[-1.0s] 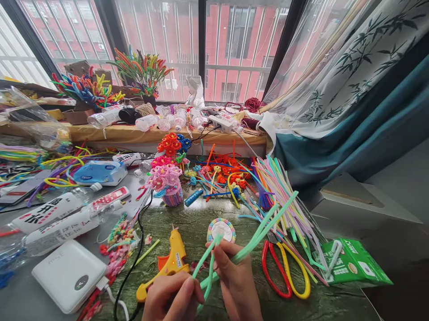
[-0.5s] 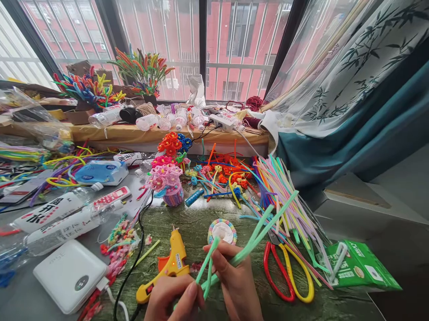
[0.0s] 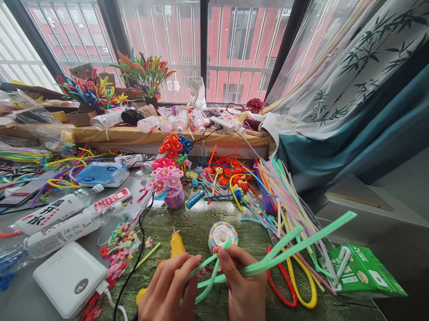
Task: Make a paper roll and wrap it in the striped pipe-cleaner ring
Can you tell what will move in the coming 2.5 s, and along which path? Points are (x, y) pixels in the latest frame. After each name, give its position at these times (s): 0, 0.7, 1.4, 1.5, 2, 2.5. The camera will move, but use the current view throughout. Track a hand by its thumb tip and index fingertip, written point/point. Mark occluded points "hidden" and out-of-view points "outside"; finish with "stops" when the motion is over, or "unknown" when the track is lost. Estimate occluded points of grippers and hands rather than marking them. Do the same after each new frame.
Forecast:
right hand: (219, 250)/(215, 255) (219, 248)/(217, 252) (221, 247)/(220, 257) (222, 246)/(221, 259) (223, 246)/(220, 255) (227, 245)/(220, 253)

